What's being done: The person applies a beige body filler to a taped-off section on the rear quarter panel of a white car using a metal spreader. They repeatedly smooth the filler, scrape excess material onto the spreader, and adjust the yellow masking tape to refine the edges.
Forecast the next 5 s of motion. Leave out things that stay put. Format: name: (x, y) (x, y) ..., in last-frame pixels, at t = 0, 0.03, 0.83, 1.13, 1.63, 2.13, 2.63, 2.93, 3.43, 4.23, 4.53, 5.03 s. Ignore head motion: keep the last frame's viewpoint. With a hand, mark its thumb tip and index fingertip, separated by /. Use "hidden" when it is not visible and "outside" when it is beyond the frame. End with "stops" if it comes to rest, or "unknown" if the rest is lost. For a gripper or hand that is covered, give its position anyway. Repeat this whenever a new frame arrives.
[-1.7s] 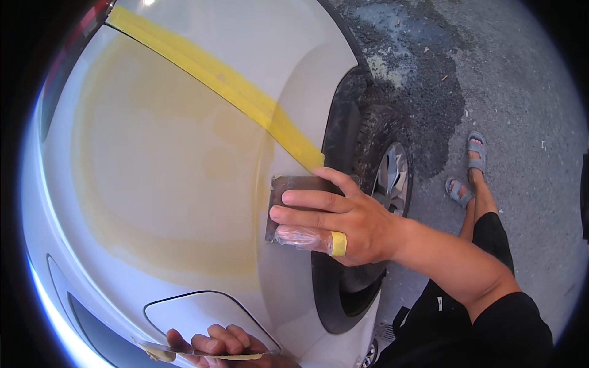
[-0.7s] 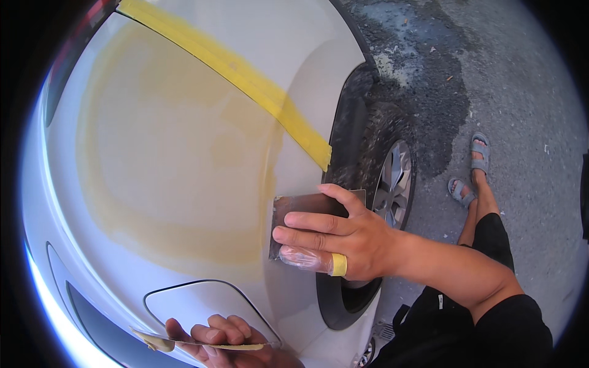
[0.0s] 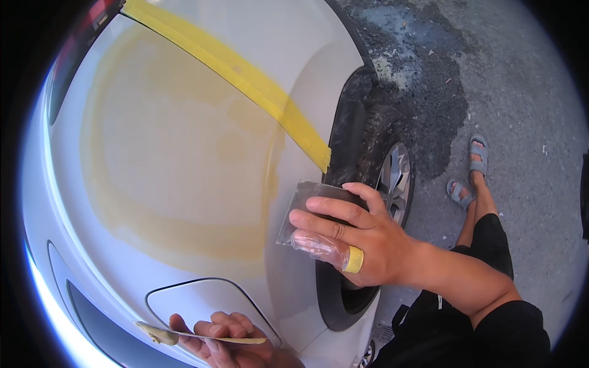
dark metal spreader: (326, 219) (326, 215) (314, 202) (307, 231) (311, 207) (294, 343) (313, 167) (310, 161) (328, 309) (434, 267) (424, 244) (421, 306)
metal plate with beige filler: (201, 337) (201, 336) (199, 337) (198, 336) (199, 338) (207, 330) (204, 337) (179, 335) (214, 317) (294, 267) (343, 288) (318, 262)
left hand: (213, 340)/(166, 308) (213, 340)/(166, 308) (210, 339)/(166, 309) (212, 339)/(165, 307) (211, 340)/(165, 308) (214, 330)/(179, 299) (206, 332)/(168, 306) (207, 331)/(167, 308) (214, 322)/(184, 298) (277, 287)/(264, 241) (321, 319)/(307, 256) (314, 299)/(272, 245)
right hand: (325, 254)/(305, 243) (323, 248)/(304, 236) (309, 239)/(289, 222) (304, 264)/(283, 252) (311, 237)/(288, 226) (340, 359)/(301, 349) (322, 197)/(298, 176) (317, 189)/(296, 170) (357, 334)/(318, 316) (452, 252)/(412, 199) (438, 231)/(407, 175) (451, 333)/(449, 349)

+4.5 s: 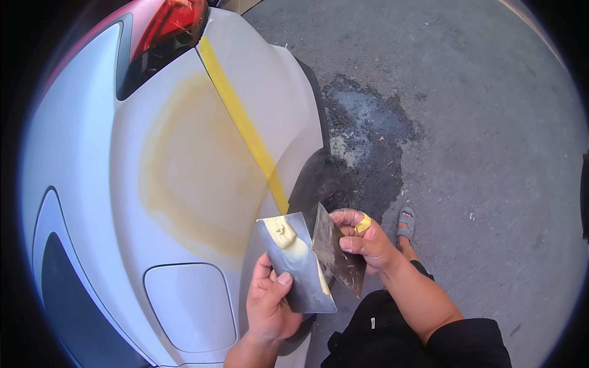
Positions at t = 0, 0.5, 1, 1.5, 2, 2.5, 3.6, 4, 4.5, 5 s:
dark metal spreader: (338, 250) (335, 265) (334, 207) (291, 191) (290, 191) (288, 195) (311, 225) (305, 187) (300, 188) (301, 194)
metal plate with beige filler: (297, 262) (286, 248) (197, 289) (226, 302) (228, 302) (233, 301) (202, 278) (198, 283) stops
left hand: (286, 276)/(280, 247) (283, 266)/(263, 239) (206, 291)/(170, 266) (203, 297)/(159, 271) (205, 295)/(159, 269) (208, 296)/(163, 267) (204, 280)/(176, 255) (208, 280)/(171, 258) (213, 279)/(172, 259) (214, 278)/(171, 258)
right hand: (344, 242)/(331, 218) (357, 291)/(351, 279) (341, 219)/(334, 195) (300, 208)/(294, 187) (298, 207)/(291, 187) (296, 211)/(289, 191) (318, 242)/(312, 221) (316, 194)/(303, 178) (311, 193)/(299, 178) (311, 196)/(298, 185)

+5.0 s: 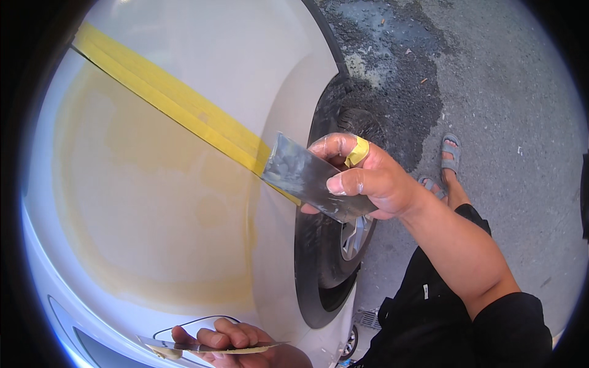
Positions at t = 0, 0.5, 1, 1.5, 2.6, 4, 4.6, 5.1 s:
dark metal spreader: (315, 180) (304, 314) (331, 272) (302, 309) (268, 235) (237, 226) (225, 217) (266, 247)
metal plate with beige filler: (208, 349) (210, 337) (206, 329) (208, 334) (192, 367) (196, 361) (200, 359) (201, 355)
left hand: (219, 346)/(167, 324) (218, 345)/(176, 315) (211, 353)/(174, 329) (231, 359)/(186, 345) outside/(169, 366) outside/(171, 359) outside/(170, 357) (202, 367)/(171, 354)
right hand: (334, 185)/(307, 161) (346, 334)/(313, 316) (347, 303)/(328, 296) (312, 343)/(295, 341) (276, 273)/(253, 256) (256, 267)/(225, 246) (254, 253)/(213, 244) (289, 276)/(251, 261)

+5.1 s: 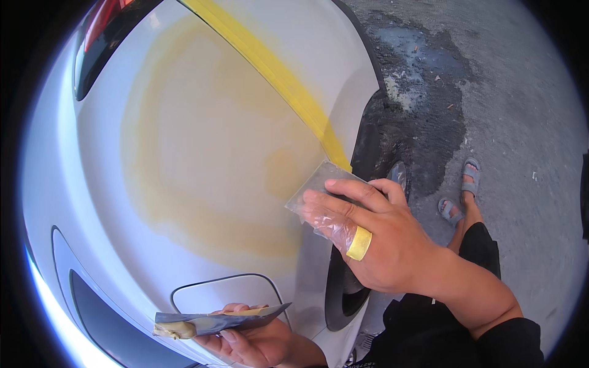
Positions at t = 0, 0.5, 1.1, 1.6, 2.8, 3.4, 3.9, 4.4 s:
dark metal spreader: (329, 200) (321, 193) (323, 179) (356, 186) (342, 168) (293, 154) (306, 159) (308, 207)
right hand: (344, 232)/(314, 211) (332, 228)/(303, 206) (339, 209)/(310, 186) (371, 220)/(347, 191) (362, 204)/(331, 173) (318, 196)/(277, 171) (324, 204)/(290, 178) (324, 235)/(291, 213)

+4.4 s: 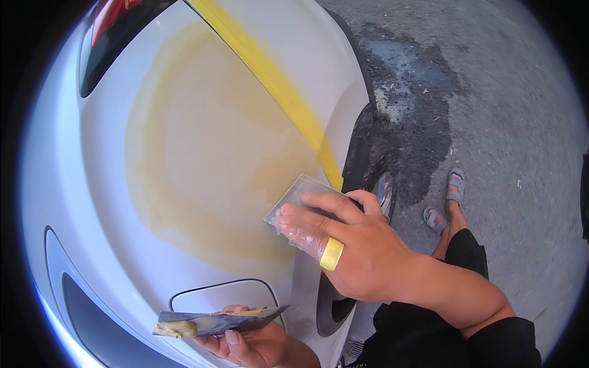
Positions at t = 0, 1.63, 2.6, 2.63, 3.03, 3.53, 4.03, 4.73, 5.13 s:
dark metal spreader: (308, 213) (313, 189) (336, 229) (341, 226) (312, 337) (357, 252) (321, 284) (397, 211) (407, 195)
metal plate with beige filler: (221, 322) (217, 326) (219, 319) (219, 317) (223, 306) (227, 309) (222, 305) (209, 328) (214, 327)
left hand: (227, 336)/(187, 314) (221, 339)/(185, 316) (223, 331)/(187, 307) (224, 330)/(187, 306) (236, 325)/(203, 299) (240, 332)/(194, 309) (245, 336)/(196, 316) (209, 342)/(177, 328) (218, 338)/(179, 327)
right hand: (323, 240)/(293, 219) (327, 223)/(295, 193) (348, 260)/(324, 231) (352, 260)/(330, 230) (340, 359)/(301, 350) (363, 290)/(344, 276) (322, 327)/(303, 314) (405, 244)/(389, 208) (418, 225)/(399, 190)

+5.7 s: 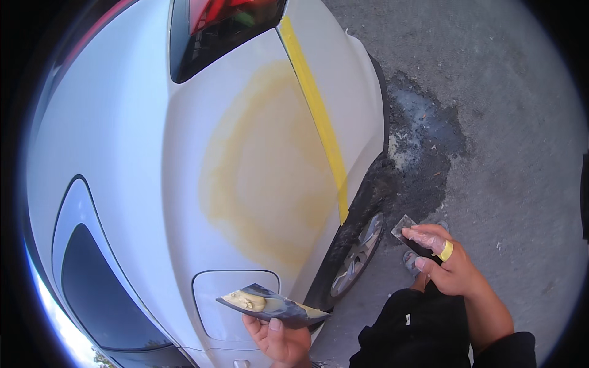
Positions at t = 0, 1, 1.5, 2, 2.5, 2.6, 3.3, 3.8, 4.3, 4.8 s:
dark metal spreader: (416, 239) outside outside outside (520, 350) (511, 353) outside hidden hidden hidden
metal plate with beige filler: (271, 306) outside outside outside outside outside outside outside outside outside
left hand: (274, 322)/(245, 297) outside/(302, 367) outside outside outside outside outside outside outside outside
right hand: (422, 263)/(411, 234) outside outside/(501, 357) outside/(513, 339) (521, 362)/(540, 310) (519, 358)/(539, 314) unknown

